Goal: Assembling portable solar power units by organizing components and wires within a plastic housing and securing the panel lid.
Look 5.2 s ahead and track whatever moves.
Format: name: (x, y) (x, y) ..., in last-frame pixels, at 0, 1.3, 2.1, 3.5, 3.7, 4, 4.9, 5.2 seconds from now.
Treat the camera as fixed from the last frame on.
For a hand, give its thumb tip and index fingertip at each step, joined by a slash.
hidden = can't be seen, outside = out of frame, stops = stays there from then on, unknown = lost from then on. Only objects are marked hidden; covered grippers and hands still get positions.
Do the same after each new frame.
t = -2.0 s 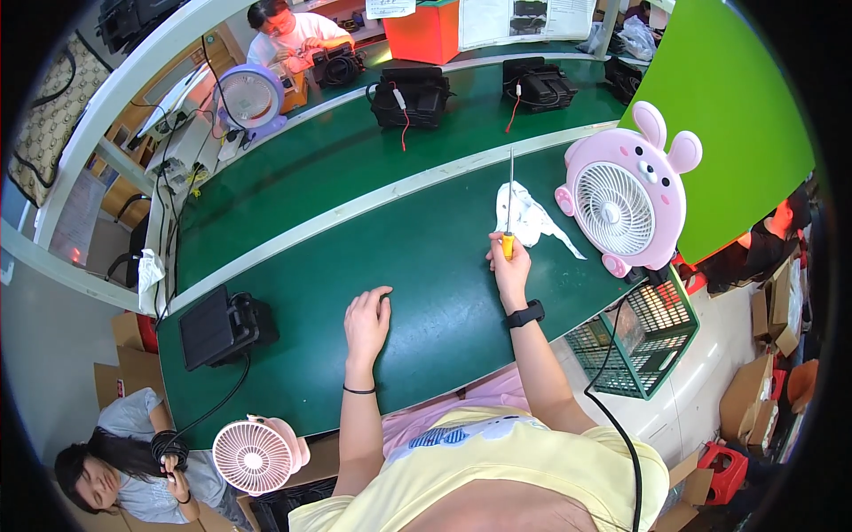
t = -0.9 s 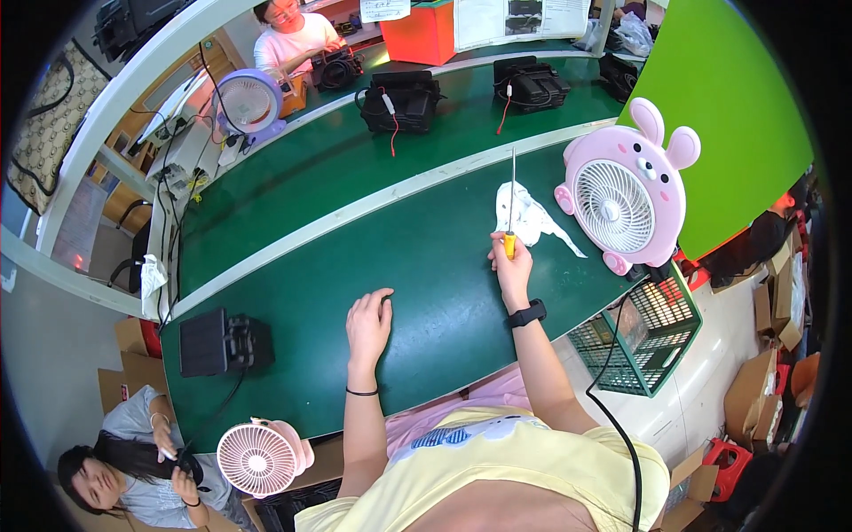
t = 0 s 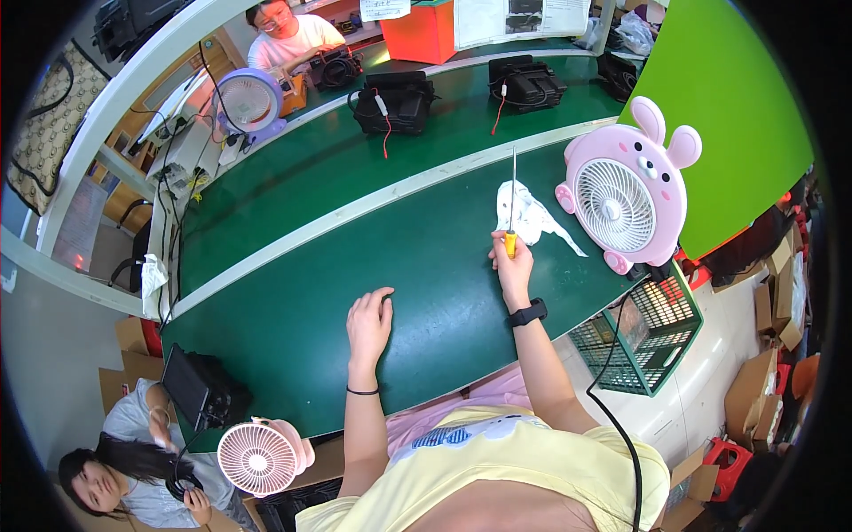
yellow-handled screwdriver: (511, 218) (510, 218) (510, 217) (510, 217) (510, 218) (512, 217) (448, 237) (447, 240)
left hand: (389, 301)/(390, 292) (389, 301)/(390, 292) (389, 301)/(390, 291) (389, 300)/(390, 291) (389, 301)/(390, 292) (390, 301)/(392, 292) (351, 195)/(343, 179) (330, 149)/(306, 148)
right hand: (497, 238)/(492, 234) (496, 239)/(490, 235) (496, 239)/(491, 235) (496, 238)/(491, 235) (496, 239)/(491, 235) (497, 238)/(493, 235) (460, 259)/(457, 254) (457, 264)/(456, 257)

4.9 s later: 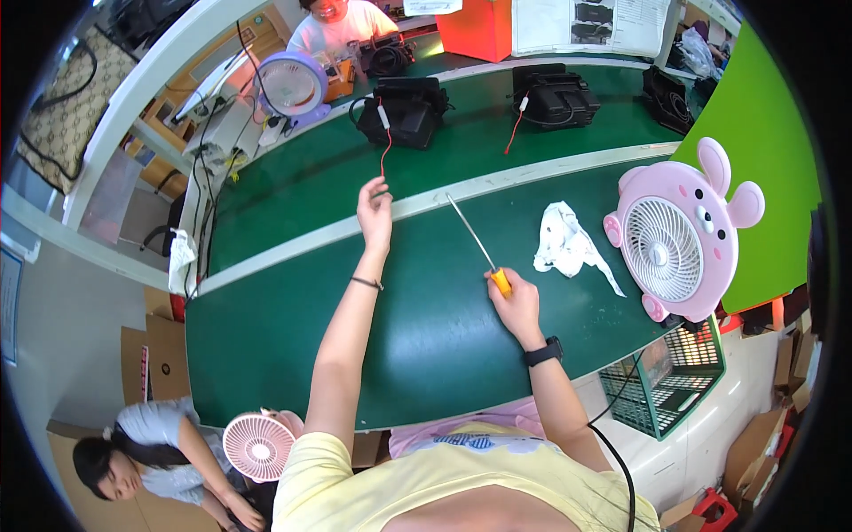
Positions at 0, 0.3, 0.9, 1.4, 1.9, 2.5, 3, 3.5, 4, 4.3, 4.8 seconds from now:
yellow-handled screwdriver: (485, 254) (483, 257) (488, 253) (517, 238) (500, 274) (504, 288) (505, 287) (504, 289) (504, 287) stops
black solar unit housing: (403, 113) (403, 113) (407, 150) (408, 272) (406, 332) (419, 316) stops
coiled black cable: hidden hidden hidden (431, 272) (432, 308) (437, 327) (337, 336) stops
red wire with white connector: (383, 118) (383, 118) (413, 159) (444, 334) (434, 375) (439, 376) (439, 376) (434, 390) (441, 386) (444, 378) (372, 356)
left hand: (389, 195)/(383, 177) (372, 143)/(348, 139) (367, 177)/(380, 188) (433, 338)/(444, 353) (394, 393)/(403, 376) (450, 342)/(445, 316) (393, 378)/(397, 363) (410, 395)/(418, 384) (443, 401)/(438, 382) (437, 394)/(448, 380) (378, 355)/(366, 341)
right hand: (494, 279)/(492, 272) (490, 284)/(490, 276) (492, 279)/(493, 273) (506, 261)/(504, 265) (482, 323)/(485, 293) (489, 335)/(488, 296) (490, 334)/(489, 297) (489, 334)/(489, 295) (490, 335)/(488, 297) (489, 328)/(488, 294) (487, 318)/(488, 282)

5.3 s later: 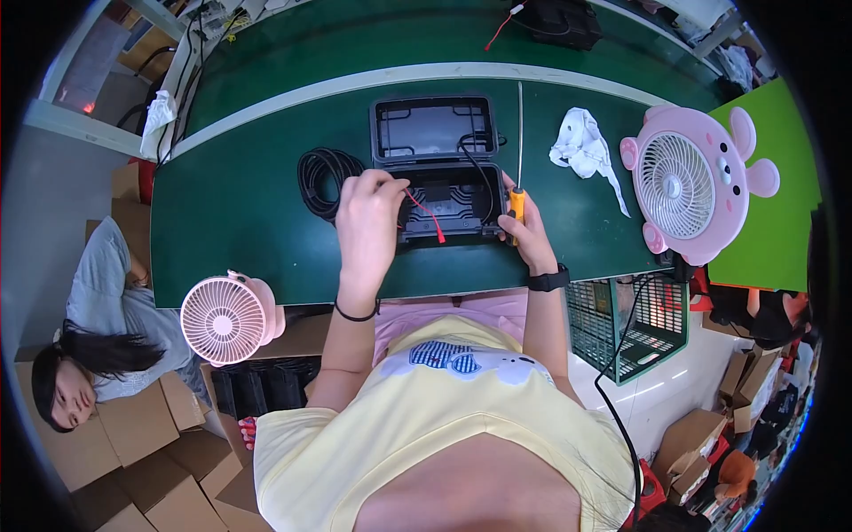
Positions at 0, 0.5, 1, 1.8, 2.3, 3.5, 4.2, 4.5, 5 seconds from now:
yellow-handled screwdriver: (519, 169) (520, 176) (538, 111) (572, 126) (573, 128) (579, 165) (557, 152) (560, 148) (567, 157)
red wire with white connector: (397, 188) hidden hidden (452, 207) (443, 209) hidden hidden hidden hidden
left hand: (399, 195)/(403, 180) (480, 263)/(481, 205) (452, 237)/(459, 227) (449, 250)/(455, 200) (418, 250)/(416, 218) (430, 232)/(401, 214) (414, 211)/(376, 194) (413, 208)/(380, 177) (412, 195)/(386, 168)
right hand: (498, 218)/(500, 173) (497, 222)/(500, 176) (506, 136)/(511, 135) (508, 146)/(530, 157) (510, 144)/(528, 156) (516, 180)/(531, 179) (504, 166)/(515, 166) (506, 163)/(516, 162) (516, 168)/(523, 165)

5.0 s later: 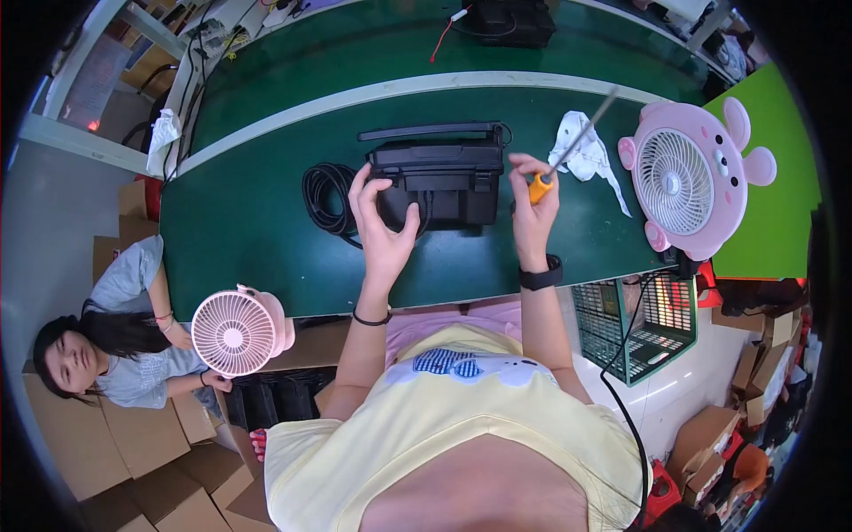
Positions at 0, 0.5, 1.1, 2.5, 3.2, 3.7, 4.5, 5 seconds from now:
yellow-handled screwdriver: (562, 160) (508, 171) (514, 145) (501, 124) (474, 198) (472, 199) (461, 207) (451, 209)
black solar unit housing: (437, 177) (433, 172) (434, 176) (430, 158) (408, 138) stops
left hand: (413, 205)/(386, 180) (412, 201)/(385, 173) (395, 185)/(383, 179) (389, 161)/(363, 141) (380, 157)/(340, 149) stops
right hand: (513, 174)/(519, 171) (479, 196)/(488, 175) (479, 174)/(490, 172) (476, 162)/(490, 145) (492, 227)/(489, 206) (487, 227)/(483, 212) (476, 229)/(463, 217) (470, 240)/(461, 222)

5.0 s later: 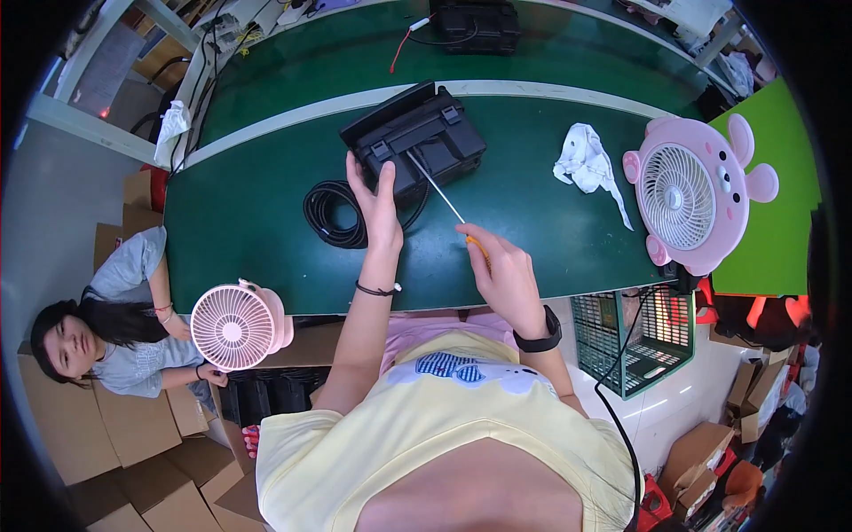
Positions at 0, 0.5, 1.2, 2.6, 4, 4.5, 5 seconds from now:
yellow-handled screwdriver: (457, 215) (449, 220) (444, 219) (532, 179) (516, 176) (518, 177) (529, 181)
black solar unit housing: (414, 141) (414, 142) (416, 142) (435, 203) (227, 172) stops
black solar unit housing: (475, 25) (475, 25) (475, 25) (475, 25) (475, 25) (433, 24) (427, 81)
red wire with white connector: (418, 24) (418, 24) (418, 24) (418, 24) (418, 24) (357, 44) (352, 115)
left hand: (387, 163)/(351, 153) (388, 164)/(353, 154) (390, 165)/(353, 154) (440, 246)/(449, 235) (381, 123)/(375, 94) (428, 89)/(420, 86) (401, 189)/(398, 181)
right hand: (474, 246)/(465, 228) (463, 253)/(456, 233) (456, 253)/(448, 236) (514, 201)/(510, 187) (491, 209)/(492, 204) (492, 207)/(493, 202) (498, 207)/(499, 203)

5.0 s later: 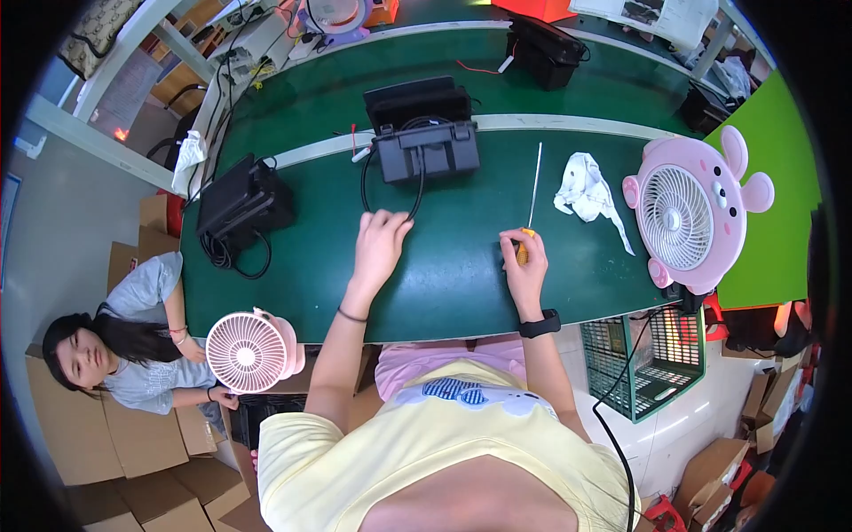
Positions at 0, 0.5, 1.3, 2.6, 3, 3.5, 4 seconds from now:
yellow-handled screwdriver: (531, 213) (536, 213) (512, 208) (513, 215) stops
black solar unit housing: (422, 132) (424, 185) (423, 220) (433, 219) stops
coiled black cable: hidden hidden (438, 222) (337, 212) stops
red wire with white connector: (361, 154) (364, 185) (355, 259) (371, 290) (376, 278) (375, 230) (381, 237)
left hand: (409, 224)/(406, 217) (446, 185)/(441, 161) (444, 280)/(454, 264) (316, 219)/(318, 213) (395, 276)/(375, 235) (402, 262)/(413, 247) (383, 246)/(379, 229)
right hand: (502, 240)/(503, 236) (508, 236)/(508, 233) (484, 236)/(493, 212) (488, 258)/(496, 229) stops

